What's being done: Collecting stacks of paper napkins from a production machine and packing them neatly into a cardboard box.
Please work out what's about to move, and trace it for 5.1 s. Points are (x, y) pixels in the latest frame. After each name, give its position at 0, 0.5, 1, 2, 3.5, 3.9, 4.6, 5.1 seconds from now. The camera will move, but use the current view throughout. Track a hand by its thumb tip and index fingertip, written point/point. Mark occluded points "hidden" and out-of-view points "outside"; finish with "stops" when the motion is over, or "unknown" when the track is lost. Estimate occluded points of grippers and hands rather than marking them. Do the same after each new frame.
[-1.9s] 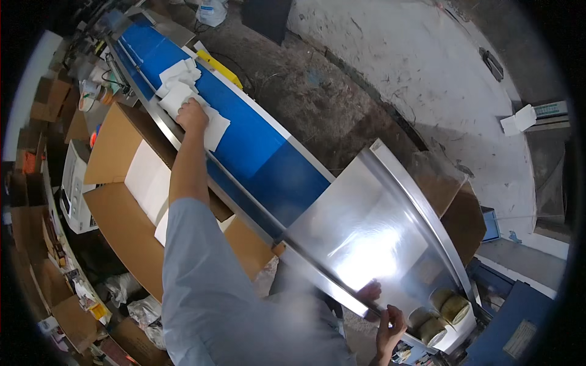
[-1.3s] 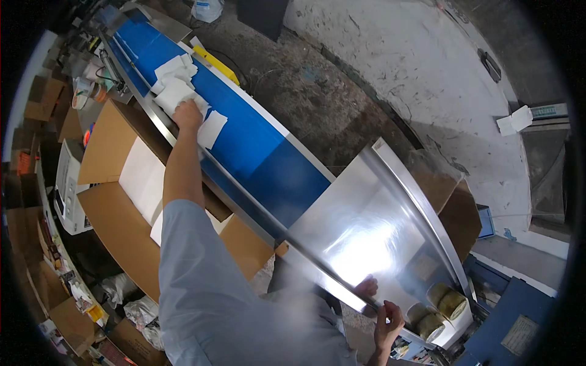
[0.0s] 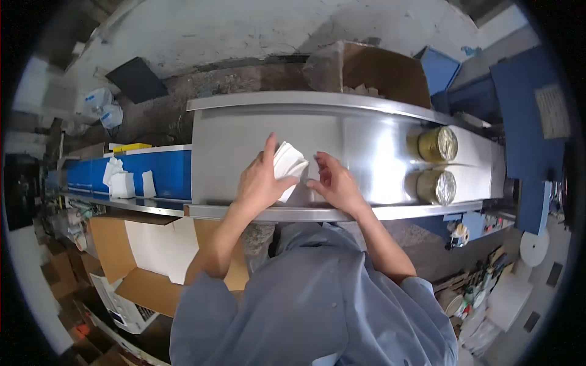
small stack of white napkins: (286, 163) (292, 169) (296, 170) (304, 176) (245, 162) stops
small stack of white napkins: (293, 167) (305, 177) (306, 174) (314, 178) (342, 171) (349, 169) stops
left hand: (292, 179)/(271, 138) (304, 186)/(279, 150) (306, 187)/(287, 147) (306, 174)/(301, 166) (244, 156)/(236, 148) (306, 165)/(302, 151) (400, 120)/(386, 102) (471, 192)/(476, 181)
right hand: (311, 183)/(317, 154) (317, 175)/(311, 164) (314, 173)/(312, 148) (308, 181)/(316, 170) (347, 178)/(344, 158) (383, 197)/(385, 185) (471, 198)/(476, 192) (467, 196)/(471, 191)

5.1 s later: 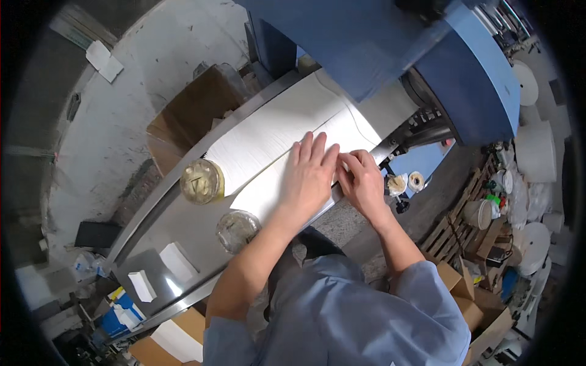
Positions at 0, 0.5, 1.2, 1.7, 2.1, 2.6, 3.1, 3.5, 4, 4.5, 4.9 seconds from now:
left hand: (334, 165)/(333, 144) (342, 189)/(341, 161) (344, 194)/(342, 174) (341, 189)/(340, 176) (341, 192)/(340, 165) (351, 193)/(342, 162) (348, 194)/(338, 163) stops
right hand: (341, 168)/(343, 158) (351, 184)/(349, 169) (350, 152)/(348, 146) (348, 145)/(348, 141) (347, 144)/(349, 140) (346, 142)/(352, 139) (344, 143)/(347, 139) (349, 147)/(345, 142) (353, 152)/(345, 145) (350, 149)/(348, 142) (345, 147)/(351, 139)

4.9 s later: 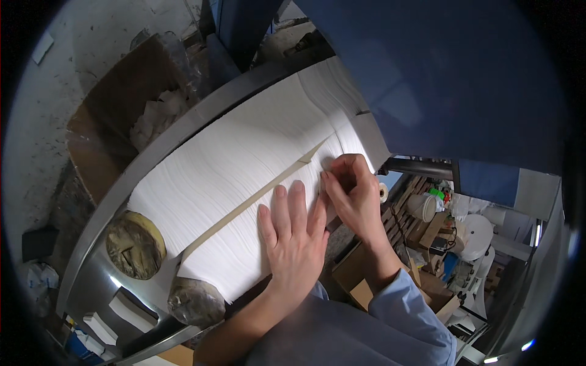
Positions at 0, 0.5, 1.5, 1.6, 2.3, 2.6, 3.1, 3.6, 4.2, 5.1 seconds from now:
left hand: (323, 234)/(317, 198) (319, 234)/(313, 197) (322, 237)/(309, 199) (322, 237)/(309, 199) (312, 232)/(301, 197) (305, 232)/(293, 200) (302, 232)/(294, 195) (308, 224)/(305, 187) (313, 239)/(297, 210) (316, 239)/(305, 199)
right hand: (325, 175)/(334, 166) (322, 176)/(324, 169) (321, 184)/(321, 174) (321, 184)/(321, 174) (315, 181)/(317, 169) (309, 188)/(314, 172) (307, 194)/(312, 174) (316, 186)/(315, 170) (324, 189)/(324, 176) (320, 191)/(318, 177)

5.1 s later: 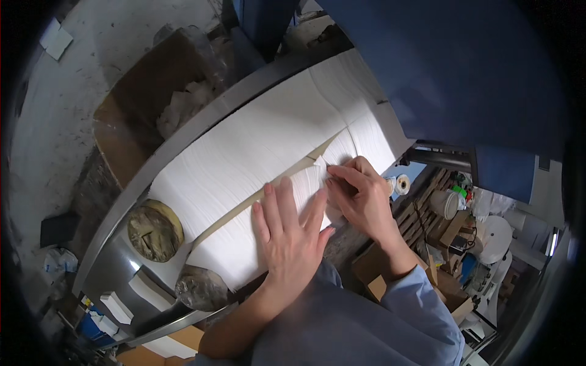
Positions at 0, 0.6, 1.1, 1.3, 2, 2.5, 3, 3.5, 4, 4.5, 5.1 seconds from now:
creased bunch of white napkins: (321, 172) (318, 170) (319, 172) (317, 174) (317, 180) (322, 177) (339, 209) (264, 244) (234, 265) (254, 254) (261, 267)
left hand: (330, 231)/(319, 191) (329, 222)/(324, 185) (327, 220)/(319, 190) (326, 220)/(313, 195) (312, 227)/(303, 201) (316, 224)/(300, 199) (336, 253)/(301, 206) (265, 251)/(264, 229) (213, 248)/(236, 229) (246, 267)/(232, 248) (249, 272)/(244, 254)
right hand: (336, 185)/(334, 171) (334, 178)/(331, 165) (331, 180)/(327, 166) (329, 181)/(327, 166) (318, 190)/(319, 171) (329, 181)/(336, 170) (350, 224)/(347, 205) (290, 272)/(291, 230) (256, 300)/(244, 258) (264, 257)/(255, 241) (269, 274)/(260, 251)

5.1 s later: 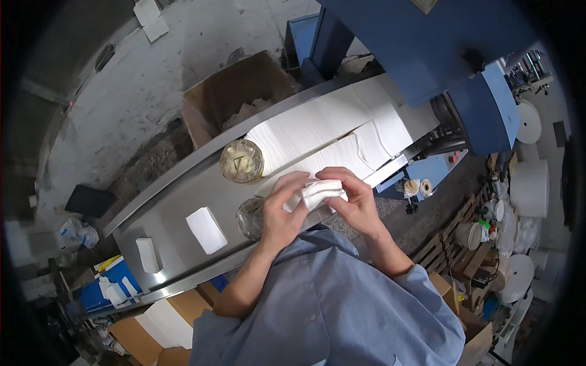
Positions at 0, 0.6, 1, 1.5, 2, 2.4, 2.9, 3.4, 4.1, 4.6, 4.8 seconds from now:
creased bunch of white napkins: (320, 194) (319, 191) (230, 100) hidden hidden hidden hidden hidden hidden hidden hidden
left hand: (308, 200)/(309, 181) (309, 201)/(309, 185) (221, 89)/(214, 80) (353, 170)/(358, 159) (348, 170)/(354, 161) (345, 173)/(347, 163) (349, 168)/(345, 164) (343, 160)/(339, 154) (334, 131)/(337, 123) stops
right hand: (324, 199)/(322, 179) (326, 200)/(324, 185) (336, 197)/(335, 185) (364, 175)/(363, 168) (358, 179)/(358, 171) (357, 171)/(355, 167) (351, 182)/(349, 173) (354, 182)/(356, 180) (354, 149)/(353, 139) stops

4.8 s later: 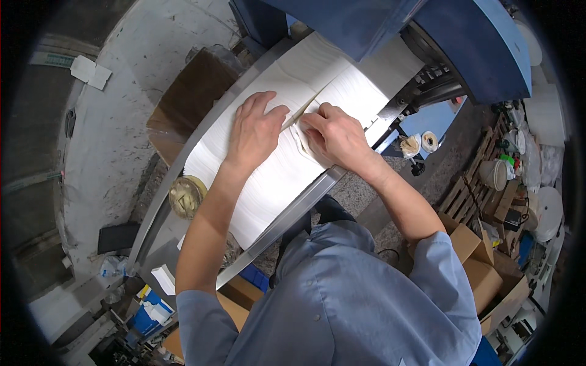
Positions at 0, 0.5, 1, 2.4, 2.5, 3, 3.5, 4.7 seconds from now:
left hand: (279, 118)/(284, 111) (277, 121)/(281, 114) (275, 123)/(278, 116) (270, 133)/(273, 126) stops
right hand: (312, 131)/(306, 119) (312, 131)/(306, 120) (300, 124)/(292, 116) (286, 112)/(288, 109) (285, 114)/(283, 112) (290, 112)/(278, 111) (283, 114)/(281, 112) (285, 115)/(280, 109)

